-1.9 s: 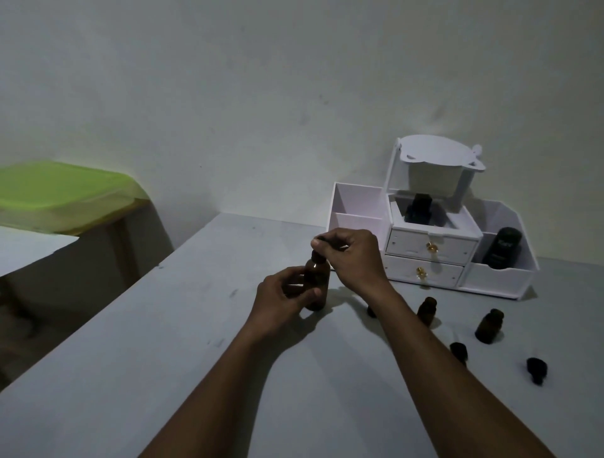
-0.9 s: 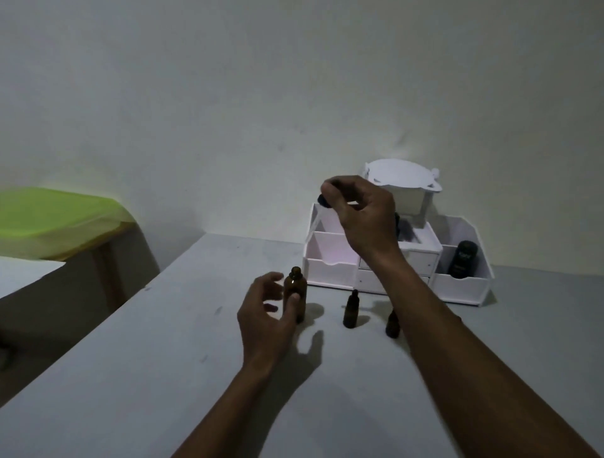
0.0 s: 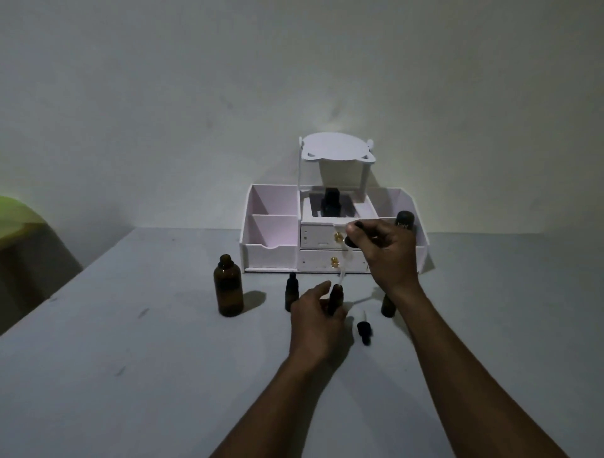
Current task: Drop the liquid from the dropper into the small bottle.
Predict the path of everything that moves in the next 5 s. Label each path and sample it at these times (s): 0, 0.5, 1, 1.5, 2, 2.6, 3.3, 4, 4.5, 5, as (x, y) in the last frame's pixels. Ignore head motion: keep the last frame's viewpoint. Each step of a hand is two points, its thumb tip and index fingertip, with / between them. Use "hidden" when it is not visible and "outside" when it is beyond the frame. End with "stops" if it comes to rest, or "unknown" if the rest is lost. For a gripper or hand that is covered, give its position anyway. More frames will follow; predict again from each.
large glass dropper with black cap: (352, 241) (347, 248) (341, 251) (314, 207) (244, 208) (237, 212) (222, 258) (222, 258) (227, 192) (347, 206)
left hand: (348, 305)/(328, 277) (339, 302)/(335, 281) (339, 304)/(334, 283) (284, 287)/(276, 268) (232, 290)/(213, 262) (231, 302)/(221, 274) (235, 299)/(222, 275) (237, 300)/(223, 276) (228, 286)/(199, 253) (351, 310)/(332, 272)
right hand: (349, 224)/(348, 223) (344, 234)/(343, 235) (338, 239)/(337, 236) (316, 189)/(317, 182) (244, 196)/(248, 189) (235, 198)/(240, 193) (216, 244)/(218, 240) (217, 245)/(217, 244) (223, 176)/(225, 178) (347, 188)/(346, 185)

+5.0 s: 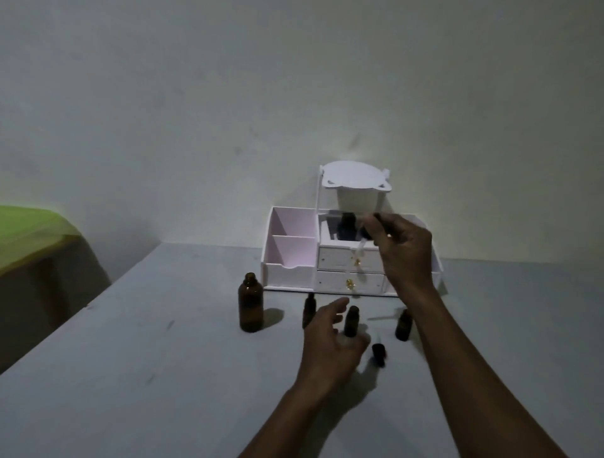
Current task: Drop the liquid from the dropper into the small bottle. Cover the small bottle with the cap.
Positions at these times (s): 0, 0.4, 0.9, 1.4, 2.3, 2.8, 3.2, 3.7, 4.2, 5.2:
large glass dropper with black cap: (367, 232) (376, 264) (365, 272) (360, 277) (291, 224) (268, 236) (263, 234) (248, 259) (251, 274) (251, 274)
small black dropper cap: (379, 352) (379, 352) (379, 352) (379, 352) (379, 352) (379, 352) (379, 352) (379, 352) (379, 352) (385, 323)
left hand: (368, 331)/(350, 293) (367, 329)/(348, 297) (357, 323)/(354, 304) (357, 324)/(355, 304) (253, 293)/(244, 275) (255, 305)/(245, 282) (256, 304)/(246, 282) (257, 303)/(248, 284) (248, 302)/(232, 278) (357, 325)/(346, 299)
right hand: (367, 217)/(366, 213) (374, 249)/(376, 246) (361, 257)/(360, 255) (357, 262)/(357, 265) (290, 211)/(295, 206) (266, 226)/(271, 218) (260, 221)/(266, 217) (242, 247)/(247, 242) (279, 268)/(287, 255) (381, 301)/(382, 287)

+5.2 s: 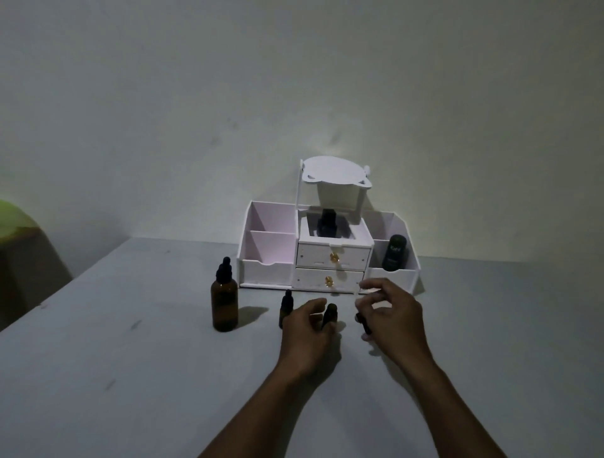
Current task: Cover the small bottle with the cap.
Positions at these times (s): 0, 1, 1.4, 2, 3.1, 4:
small black dropper cap: (362, 320) (356, 288) (347, 291) (334, 304) stops
left hand: (334, 323)/(324, 297) (336, 321)/(333, 301) (334, 322)/(333, 301) (334, 323)/(337, 309) (333, 323)/(333, 305) (327, 330)/(315, 305)
right hand: (359, 298)/(361, 284) (347, 294)/(352, 277) (340, 295)/(343, 273) (333, 303)/(331, 283) (336, 303)/(330, 285) (334, 292)/(339, 271)

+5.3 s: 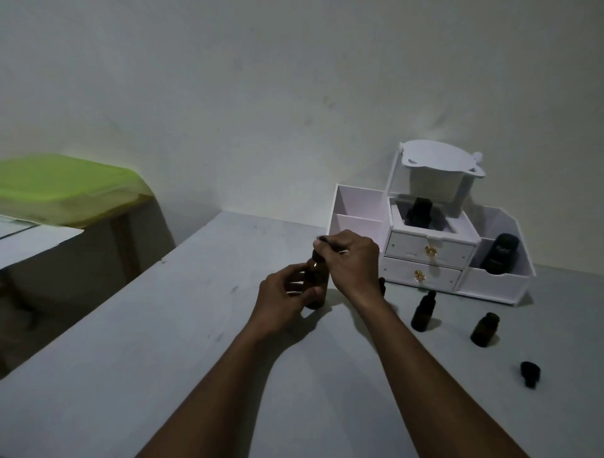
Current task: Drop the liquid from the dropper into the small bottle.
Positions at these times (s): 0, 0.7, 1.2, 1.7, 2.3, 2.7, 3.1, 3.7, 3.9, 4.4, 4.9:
large glass dropper with black cap: (319, 254) (336, 197) (475, 204) (539, 269) (524, 279) (529, 275) (548, 264) (392, 226) (368, 207) (343, 217) (319, 252)
left hand: (324, 289)/(312, 264) (322, 285)/(299, 251) (447, 333)/(444, 308) (510, 337)/(477, 299) (496, 337)/(490, 314) (497, 335)/(488, 312) (491, 352)/(472, 312) (323, 296)/(320, 283) (310, 286)/(297, 265) (323, 291)/(313, 261) (326, 293)/(314, 266)
right hand: (319, 241)/(321, 238) (337, 182)/(336, 182) (484, 187)/(483, 179) (550, 254)/(549, 250) (532, 265)/(533, 263) (537, 259)/(539, 255) (559, 250)/(563, 243) (401, 214)/(404, 207) (376, 195)/(379, 189) (347, 203)/(348, 201) (317, 236)/(318, 231)

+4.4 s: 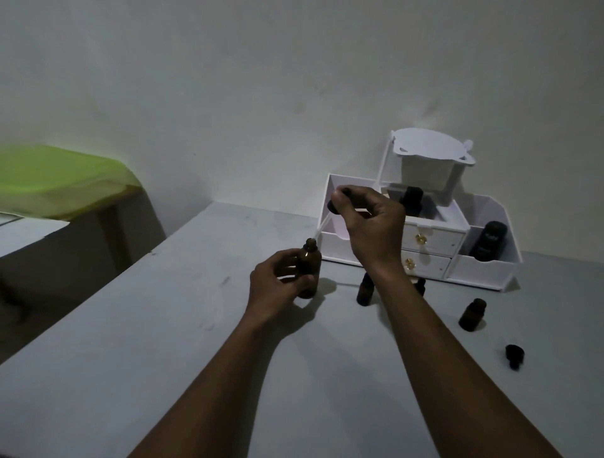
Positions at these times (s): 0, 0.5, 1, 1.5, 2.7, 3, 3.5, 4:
large glass dropper with black cap: (334, 206) (311, 242) (311, 243) (313, 233) (524, 253) (517, 257) (508, 260) (507, 264)
left hand: (315, 280)/(304, 251) (318, 283)/(305, 255) (320, 280)/(305, 255) (317, 281)/(303, 256) (491, 323)/(460, 286) (494, 324)/(464, 291) (487, 320)/(476, 299) (489, 313)/(476, 297)
right hand: (337, 192)/(338, 189) (308, 225)/(309, 221) (311, 228)/(310, 228) (313, 220)/(314, 218) (527, 237)/(527, 234) (523, 242)/(524, 239) (513, 245)/(515, 240) (509, 247)/(510, 245)

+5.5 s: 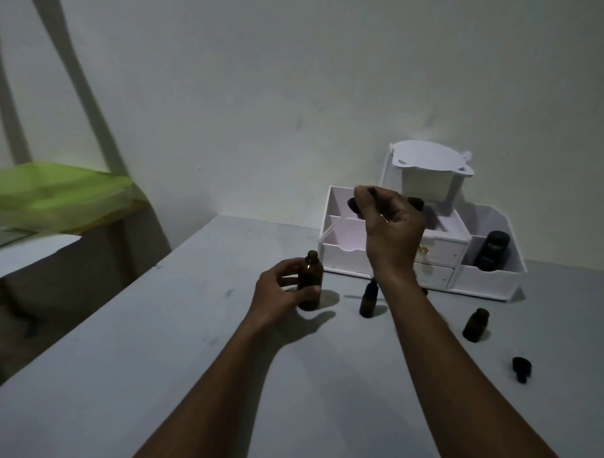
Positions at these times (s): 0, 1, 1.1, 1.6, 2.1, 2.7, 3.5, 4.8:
large glass dropper with black cap: (355, 205) (314, 256) (315, 255) (317, 254) (321, 221) (456, 214) (526, 273) (512, 278)
left hand: (321, 291)/(307, 261) (326, 299)/(314, 272) (324, 299)/(315, 271) (327, 297)/(316, 271) (320, 294)/(304, 263) (434, 357)/(429, 337) (499, 331)/(476, 305) (491, 327)/(477, 306)
right hand: (360, 189)/(362, 188) (312, 242)/(312, 239) (312, 242)/(312, 239) (314, 241)/(314, 239) (318, 205)/(319, 205) (459, 197)/(456, 191) (531, 256)/(533, 252) (514, 262)/(517, 258)

